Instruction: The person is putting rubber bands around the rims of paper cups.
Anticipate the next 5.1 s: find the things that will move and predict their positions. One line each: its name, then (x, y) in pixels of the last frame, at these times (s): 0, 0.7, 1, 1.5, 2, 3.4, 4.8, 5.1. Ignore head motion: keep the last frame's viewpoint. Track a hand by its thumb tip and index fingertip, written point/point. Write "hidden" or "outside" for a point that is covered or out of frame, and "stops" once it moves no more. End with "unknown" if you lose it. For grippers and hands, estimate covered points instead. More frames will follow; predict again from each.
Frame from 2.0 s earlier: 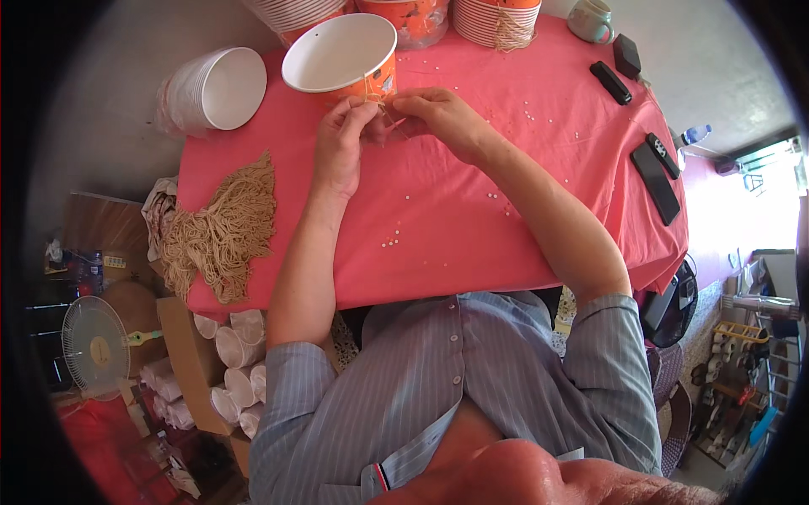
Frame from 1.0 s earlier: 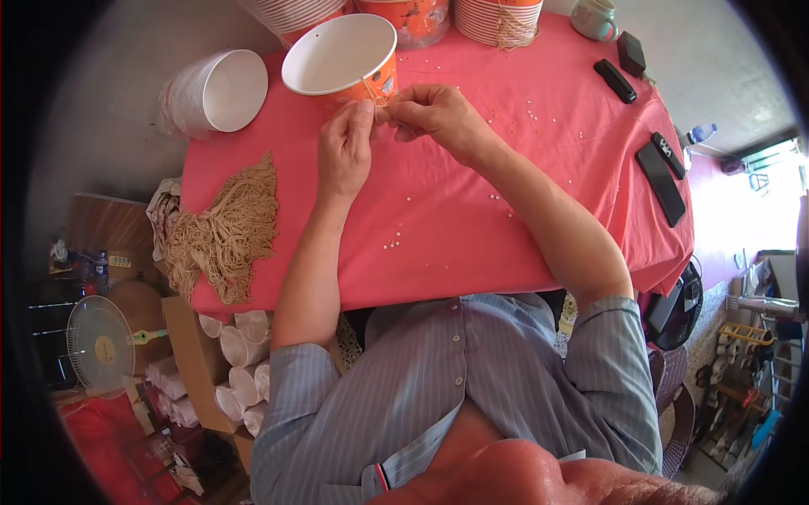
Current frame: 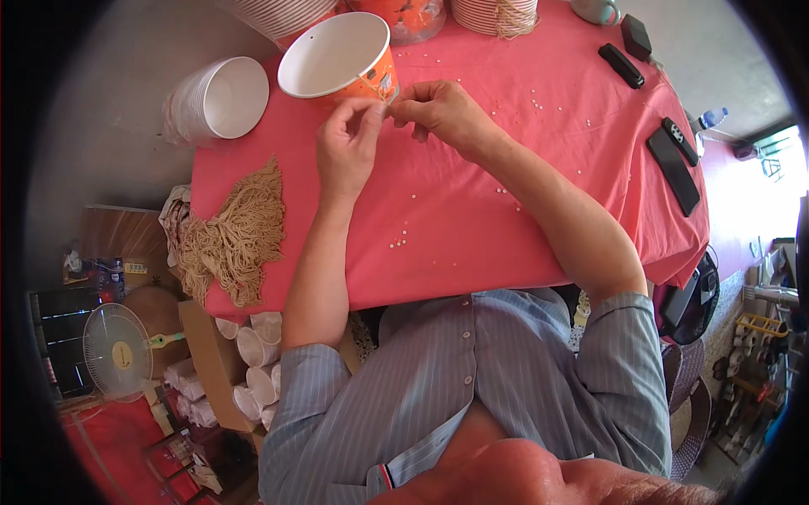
left hand: (377, 104)/(379, 107) (375, 94)/(380, 95) (379, 104)/(384, 102) (376, 103)/(378, 100) (388, 115)/(391, 112) (386, 114)/(388, 112) (389, 116)/(384, 119) (381, 114)/(377, 115)
right hand: (393, 107)/(393, 117) (396, 117)/(398, 123) stops

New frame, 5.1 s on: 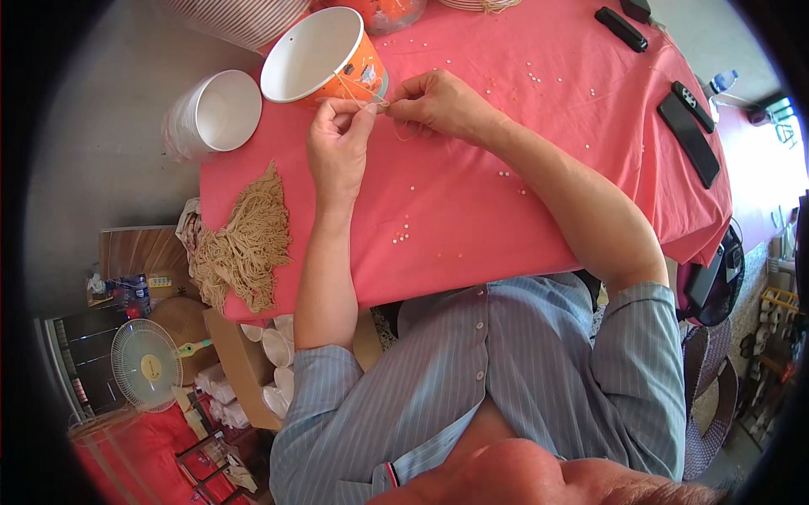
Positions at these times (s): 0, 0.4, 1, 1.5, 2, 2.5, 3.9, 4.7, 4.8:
orange paper cup: (322, 59) (322, 59) (322, 59) (322, 59) (322, 59) (322, 59) (310, 88) stops
tan rubber band string: (377, 102) (377, 102) (380, 105) (382, 111) (376, 105) (356, 105) (363, 53) (377, 23) (373, 21)
left hand: (369, 106)/(366, 108) (381, 109)/(380, 108) (381, 108)/(391, 116) (357, 105)/(372, 118) (340, 99)/(358, 103) (311, 99)/(320, 93) (355, 85)/(351, 73) (353, 92)/(342, 84) (354, 91)/(344, 84)
right hand: (391, 108)/(391, 118) (394, 107)/(394, 116) (398, 108)/(400, 119) (397, 110)/(399, 118) (397, 107)/(404, 118) (393, 110)/(398, 117) (390, 21)/(425, 20) unknown

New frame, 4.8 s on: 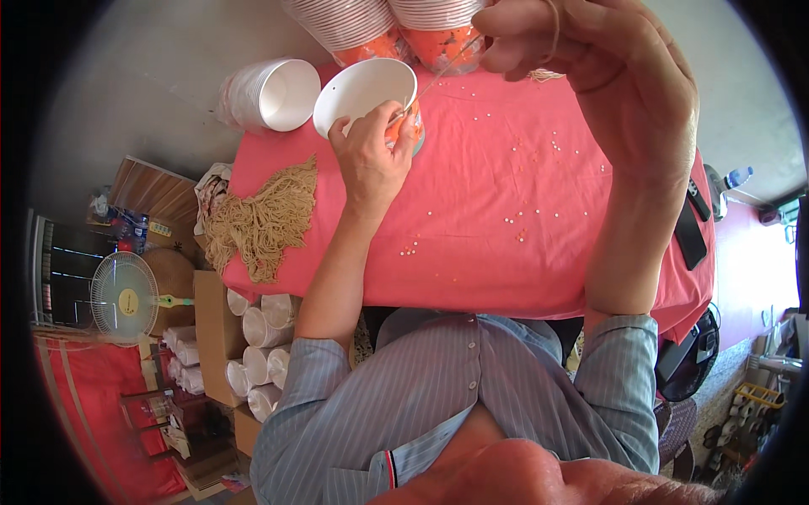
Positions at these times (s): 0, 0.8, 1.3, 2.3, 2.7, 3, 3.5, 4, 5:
orange paper cup: (369, 102) (367, 105) (418, 115) (470, 137) (471, 142) (474, 142) (476, 143) (477, 137) (465, 138)
tan rubber band string: (442, 73) (465, 78) (515, 123) (423, 97) (426, 114) (424, 116) (424, 115) (423, 112) (399, 103)
left hand: (407, 119)/(400, 110) (402, 119)/(397, 123) (472, 136)/(465, 130) (408, 131)/(410, 96) (416, 145)/(417, 98) (417, 146)/(417, 99) (419, 148)/(417, 100) (416, 131)/(416, 102) (397, 108)/(402, 104)
right hand: outside outside (587, 18)/outside (440, 95)/(439, 89) (447, 113)/(441, 108) (444, 113)/(438, 108) (440, 110)/(438, 106) (440, 109)/(437, 107) (400, 99)/(403, 83)

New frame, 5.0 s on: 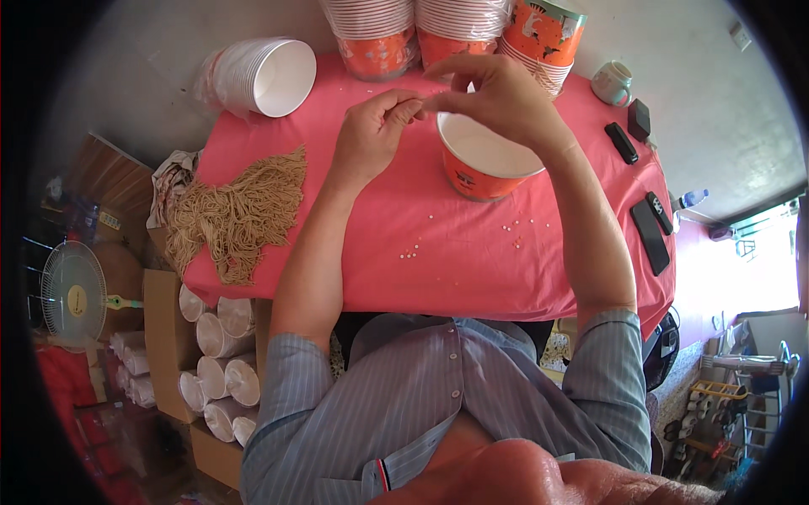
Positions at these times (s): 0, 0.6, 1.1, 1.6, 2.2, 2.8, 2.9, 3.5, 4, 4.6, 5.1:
tan rubber band string: (426, 101) (457, 109) (448, 117) (442, 117) (437, 120) (427, 103) (432, 106) (445, 113) (457, 108) (445, 119) (465, 98)
left hand: (422, 106)/(424, 103) (418, 113)/(422, 99) (435, 139)/(437, 98) (435, 135)/(437, 98) (427, 120)/(431, 114) (407, 83)/(415, 70) (413, 90)/(424, 80) (402, 70)/(404, 76) (446, 119)/(440, 127) (438, 111)/(437, 125) (436, 106)/(430, 119)
right hand: (434, 97)/(436, 82) (475, 114)/(470, 110) (466, 121)/(461, 118) (460, 119)/(455, 117) (453, 120)/(446, 115) (412, 81)/(411, 90) (414, 78)/(412, 90) (453, 88)/(448, 85) (475, 100)/(455, 87) (451, 122)/(451, 119) (502, 95)/(500, 94)

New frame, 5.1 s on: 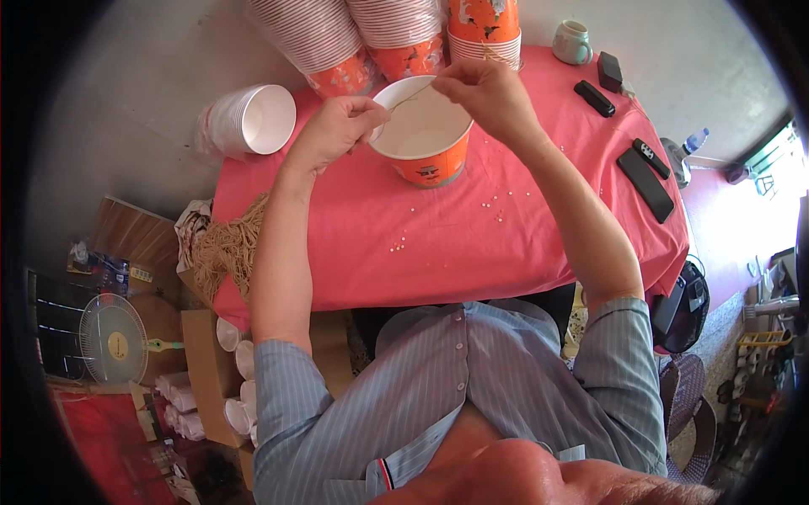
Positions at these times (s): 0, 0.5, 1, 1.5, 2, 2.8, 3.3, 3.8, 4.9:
tan rubber band string: (410, 97) (382, 121) (391, 113) (376, 131) (396, 124) (389, 118) (390, 119) (395, 132) (398, 135)
left hand: (387, 112)/(387, 125) (379, 114)/(383, 126) (365, 109)/(378, 114) (372, 112)/(388, 114) (375, 118)/(390, 123) (371, 116)/(383, 129) (373, 117)/(383, 135) (384, 131)/(385, 148) (391, 144)/(385, 154)
right hand: (438, 85)/(440, 84) (380, 116)/(377, 115) (400, 95)/(397, 92) (386, 136)/(381, 134) (387, 106)/(381, 104) (404, 113)/(398, 106) (402, 111)/(395, 106) (405, 121)/(400, 124) (407, 138)/(399, 128)

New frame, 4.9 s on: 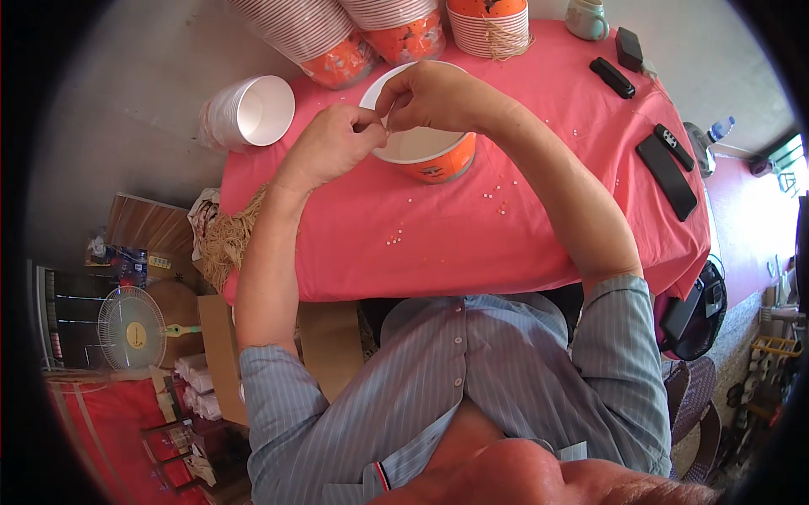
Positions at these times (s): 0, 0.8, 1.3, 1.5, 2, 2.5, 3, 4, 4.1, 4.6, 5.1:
tan rubber band string: (387, 124) (386, 122) (386, 127) (387, 131) (394, 122) (392, 119) (393, 123) (395, 104) (396, 104) (395, 99) (392, 108)
left hand: (379, 134)/(376, 144) (379, 131)/(378, 140) (373, 127)/(378, 136) (375, 133)/(379, 137) (389, 127)/(388, 126) (386, 125)/(387, 124) (385, 128)/(386, 125) (380, 112)/(380, 111) (381, 108)/(381, 109) stops
right hand: (396, 128)/(389, 117) (397, 126)/(385, 115) (403, 122)/(387, 108) (404, 123)/(389, 107) (407, 115)/(391, 108) (405, 114)/(389, 109) (407, 111)/(391, 107) (405, 110)/(396, 96) (405, 111)/(396, 95) (403, 109)/(394, 96) (407, 103)/(395, 98)

